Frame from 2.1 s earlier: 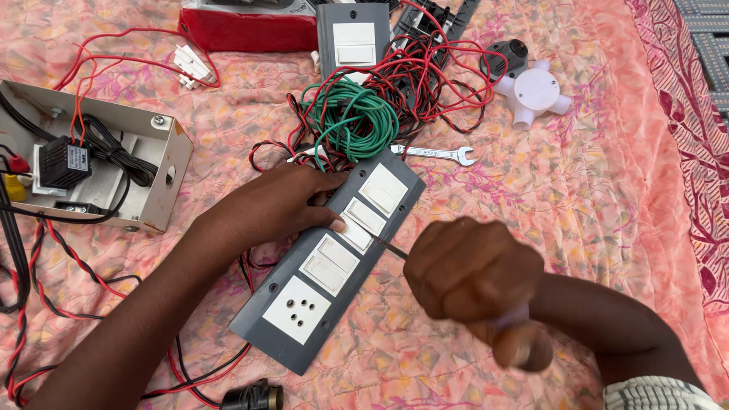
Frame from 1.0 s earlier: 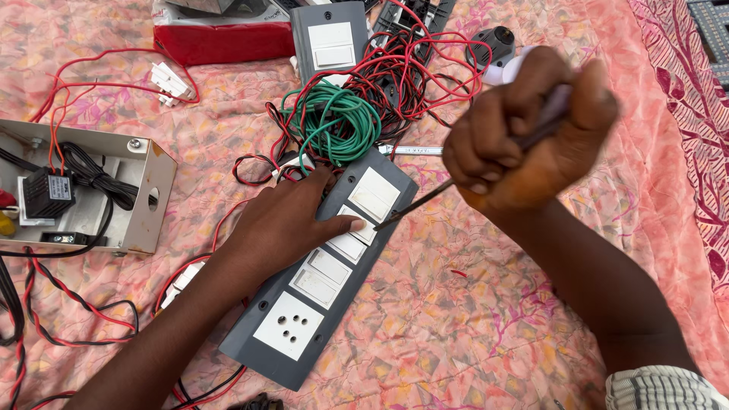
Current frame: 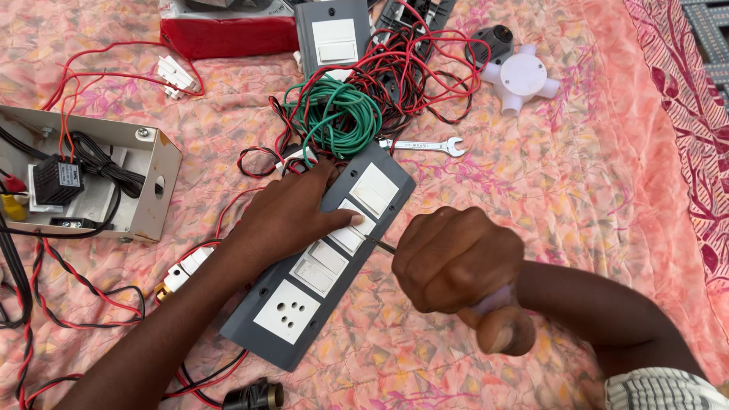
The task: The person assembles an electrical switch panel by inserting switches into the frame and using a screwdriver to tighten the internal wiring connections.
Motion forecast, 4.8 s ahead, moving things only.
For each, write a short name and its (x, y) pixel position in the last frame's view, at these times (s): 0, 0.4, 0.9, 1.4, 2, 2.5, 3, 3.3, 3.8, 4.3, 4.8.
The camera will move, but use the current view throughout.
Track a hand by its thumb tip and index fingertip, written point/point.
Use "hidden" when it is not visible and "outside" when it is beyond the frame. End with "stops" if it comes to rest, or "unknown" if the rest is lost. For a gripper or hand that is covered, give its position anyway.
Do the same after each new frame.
grey switch panel with white switches: (319, 257) (319, 260) (317, 255) (324, 259) (359, 189) (354, 197) (359, 206) (381, 244) (406, 266) (384, 226) (391, 220)
screwdriver with purple handle: (416, 261) (417, 254) (434, 240) (521, 219) (430, 159) (427, 173) (430, 178) (472, 235) (489, 270) (465, 235) (460, 233)
left hand: (357, 222)/(330, 181) (358, 221)/(333, 175) (351, 207)/(339, 175) (364, 228)/(326, 165) (349, 187)/(334, 155) (347, 215)/(330, 158) (349, 213)/(341, 187) (362, 310)/(344, 256) (336, 304)/(341, 272) (349, 262)/(322, 256) (350, 253)/(314, 207)
right hand: (510, 339)/(455, 310) (518, 311)/(456, 290) (544, 267)/(471, 259) (395, 227)/(426, 210) (385, 179)/(382, 147) (375, 192)/(375, 155) (395, 196)/(381, 175) (427, 260)/(436, 234) (419, 295)/(453, 268) (406, 265)/(430, 219) (391, 258)/(405, 215)

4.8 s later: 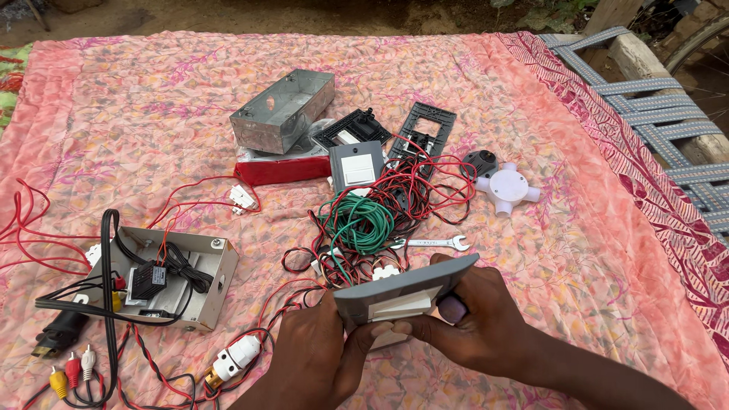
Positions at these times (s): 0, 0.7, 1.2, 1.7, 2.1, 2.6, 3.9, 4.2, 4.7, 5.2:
grey switch panel with white switches: (401, 302) (377, 280) (361, 272) (363, 274) (365, 275) (373, 271) (301, 379) (318, 265) (293, 285) (310, 283)
screwdriver with purple handle: (452, 309) (436, 276) (419, 278) (417, 273) (422, 277) (441, 272) (420, 289) (546, 249) (413, 314) (471, 350)
left hand: (370, 333)/(341, 294) (362, 300)/(345, 258) (361, 276)/(356, 259) (363, 287)/(351, 262) (366, 297)/(356, 262) (358, 311)/(347, 274) (314, 271)/(319, 274) (203, 193)/(254, 196) (162, 243)/(197, 201) (208, 219)/(258, 195)
right hand: (401, 331)/(409, 296) (397, 296)/(400, 254) (383, 297)/(387, 248) (387, 293)/(389, 250) (386, 293)/(393, 250) (403, 295)/(402, 244) (343, 359)/(324, 310) (423, 248)/(452, 242) (355, 376)/(364, 364) (640, 396)/(584, 387)

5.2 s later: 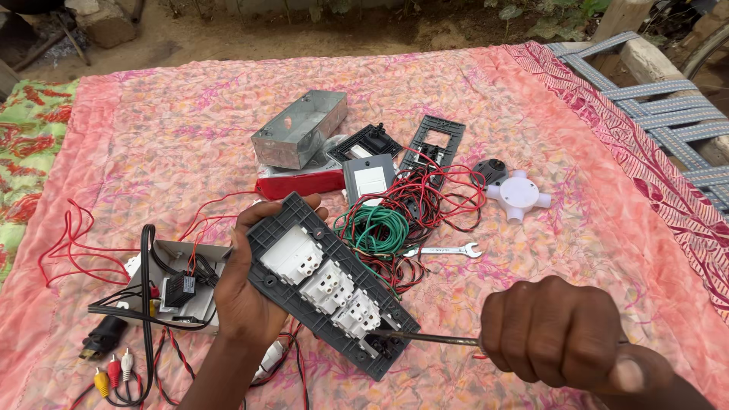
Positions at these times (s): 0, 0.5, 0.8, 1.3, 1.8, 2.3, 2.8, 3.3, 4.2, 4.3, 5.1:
grey switch panel with white switches: (327, 285) (333, 296) (339, 307) (319, 291) (320, 288) (327, 280) (331, 284) (338, 303) (316, 283) (305, 278) (302, 273)
screwdriver with purple handle: (478, 343) (460, 322) (440, 284) (442, 347) (427, 335) (410, 302) (401, 285) (359, 269) (380, 281) (380, 287) (398, 278)
left hand: (235, 228)/(279, 205) (247, 263)/(295, 239) (262, 300)/(316, 261) (218, 232)/(269, 212) (212, 229)/(264, 209) (224, 241)/(274, 216) (234, 246)/(280, 218) (233, 271)/(282, 239) (209, 232)/(255, 209) (200, 231)/(247, 207) (203, 229)/(244, 209)
right hand: (635, 378)/(589, 376) (577, 348)/(522, 302) (446, 299)/(436, 280) outside/(525, 387) (536, 409)/(481, 364) (467, 303)/(449, 301) (371, 284)/(401, 294) (313, 253)/(365, 260) (354, 314)/(323, 242) (351, 312)/(326, 235) (334, 321)/(339, 242)

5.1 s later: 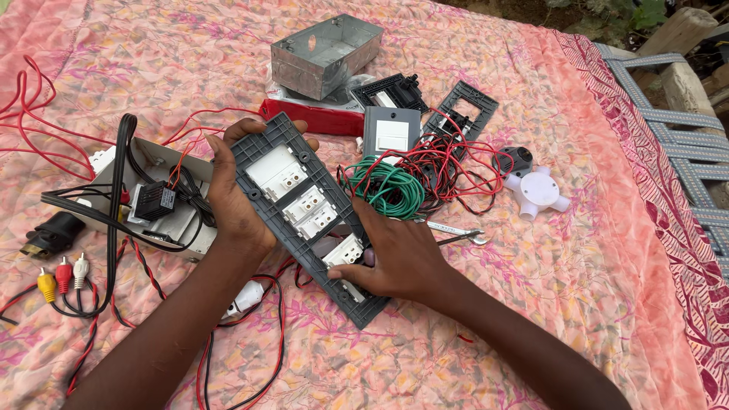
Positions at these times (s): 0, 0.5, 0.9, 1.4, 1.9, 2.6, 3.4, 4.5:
grey switch panel with white switches: (310, 219) (310, 223) (310, 218) (315, 237) (316, 265) (328, 266) (314, 230) (325, 264)
screwdriver with purple handle: (410, 249) (407, 246) (410, 245) (511, 259) (440, 340) (364, 280) (344, 308) (356, 316)
left hand: (206, 137)/(259, 128) (205, 138)/(261, 130) (212, 138)/(262, 130) (208, 144)/(272, 138) (251, 203)/(317, 187) (247, 166)/(292, 173) (217, 135)/(261, 143) (239, 183)/(302, 177)
right hand: (332, 279)/(353, 195) (343, 266)/(352, 207) (340, 262)/(356, 211) (465, 259)/(470, 268) outside (425, 177)/(445, 264) (346, 408)/(373, 384) outside/(467, 394)

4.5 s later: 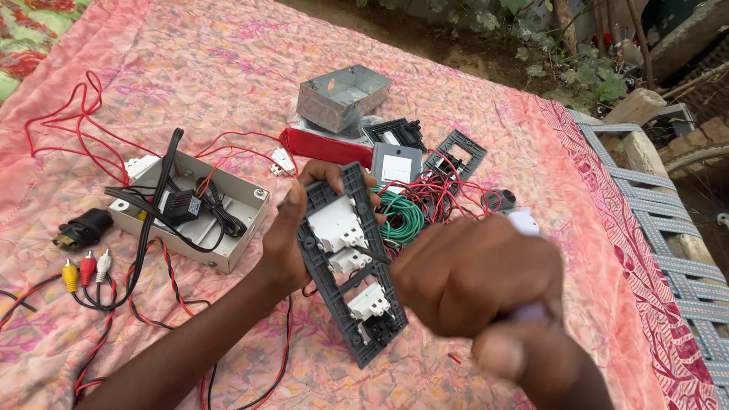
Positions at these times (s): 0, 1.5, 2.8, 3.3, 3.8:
grey switch panel with white switches: (352, 264) (347, 280) (360, 277) (367, 291) (356, 295)
screwdriver with purple handle: (410, 270) (390, 315) (419, 339) (453, 293) (391, 366)
left hand: (291, 189)/(336, 191) (295, 186)/(339, 198) (298, 183)/(341, 197) (307, 205)/(358, 216) (301, 202)/(344, 217)
right hand: (497, 348)/(484, 338) (448, 383)/(479, 391) outside/(518, 406) (619, 370)/(589, 363) (419, 409)/outside

